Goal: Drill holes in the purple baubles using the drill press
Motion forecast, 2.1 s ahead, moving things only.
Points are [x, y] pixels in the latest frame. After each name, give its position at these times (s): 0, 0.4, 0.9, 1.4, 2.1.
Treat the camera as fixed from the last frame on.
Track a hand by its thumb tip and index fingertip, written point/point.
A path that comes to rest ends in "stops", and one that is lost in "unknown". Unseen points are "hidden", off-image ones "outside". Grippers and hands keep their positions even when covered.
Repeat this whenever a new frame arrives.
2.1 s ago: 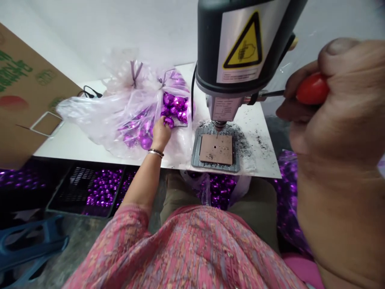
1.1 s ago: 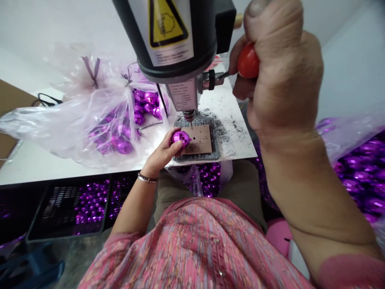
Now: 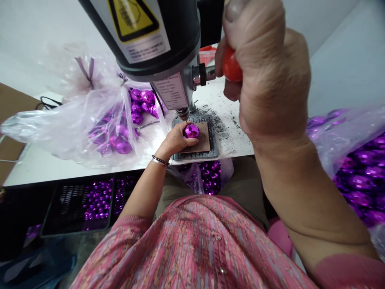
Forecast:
drill press lever with red knob: [233, 64] [227, 101] [223, 111] [219, 120] [243, 38]
shiny purple bauble: [191, 132] [191, 132] [193, 132] [193, 132] [201, 169]
left hand: [195, 140]/[194, 126] [197, 140]/[194, 130] [197, 140]/[194, 129] [198, 140]/[194, 129] [203, 176]/[202, 152]

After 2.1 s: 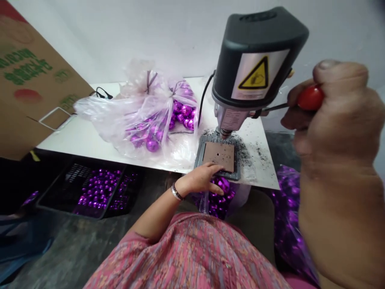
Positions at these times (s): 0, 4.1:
drill press lever with red knob: [310, 98] [271, 142]
right hand: [326, 62]/[302, 82] [272, 142]/[257, 146]

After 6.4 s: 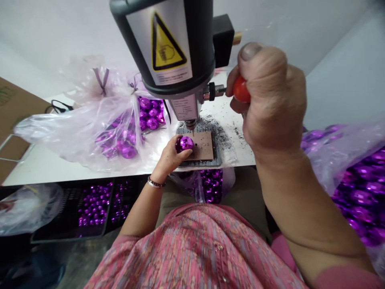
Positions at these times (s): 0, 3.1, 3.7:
drill press lever with red knob: [242, 89] [242, 86] [226, 106]
shiny purple bauble: [186, 144] [196, 140] [197, 140]
left hand: [190, 150]/[183, 136] [200, 148]/[196, 132] [202, 147]/[197, 135]
right hand: [243, 25]/[236, 92] [241, 31]/[245, 75] [222, 105]/[236, 123]

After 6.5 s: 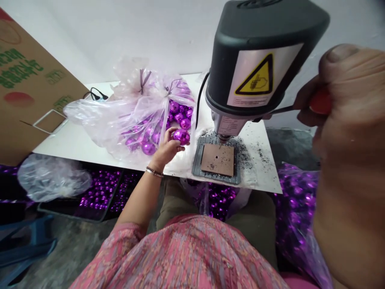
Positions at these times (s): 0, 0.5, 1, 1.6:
drill press lever with red knob: [321, 102] [317, 108] [310, 112] [316, 117]
shiny purple bauble: [181, 137] [201, 155] [211, 150] [218, 152]
left hand: [182, 140]/[181, 129] [205, 154]/[198, 146] [216, 153]/[212, 144] [221, 160]/[218, 145]
right hand: [332, 46]/[307, 106] [333, 52]/[302, 109] [335, 47]/[299, 106] outside/[303, 111]

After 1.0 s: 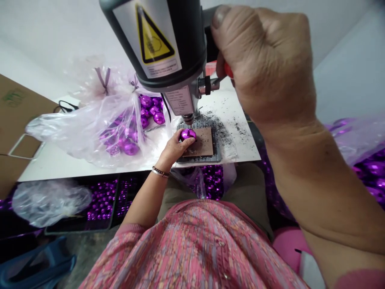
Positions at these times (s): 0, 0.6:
left hand: [193, 138]/[190, 131] [200, 143]/[196, 130]

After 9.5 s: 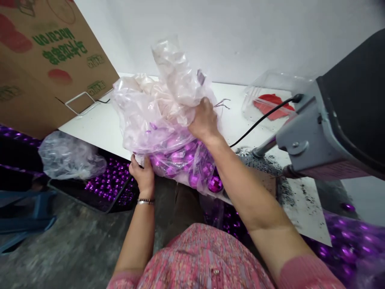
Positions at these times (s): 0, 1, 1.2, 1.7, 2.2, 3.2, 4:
clear plastic bag of purple baubles: [165, 128] [156, 124] [159, 127] [164, 141] stops
shiny purple bauble: hidden hidden [215, 184] [214, 187] [224, 209] [273, 180] [263, 180]
left hand: [147, 154]/[131, 151] [180, 154]/[163, 138] [168, 161]/[160, 145] [205, 194]/[205, 182] [232, 219]/[218, 192] [232, 219]/[228, 206] [226, 218]/[226, 209]
right hand: [185, 117]/[193, 97] [163, 134]/[170, 127] [212, 153]/[213, 145] [211, 192]/[218, 178] [222, 217]/[228, 198] [268, 176]/[268, 170] [258, 179]/[260, 170]

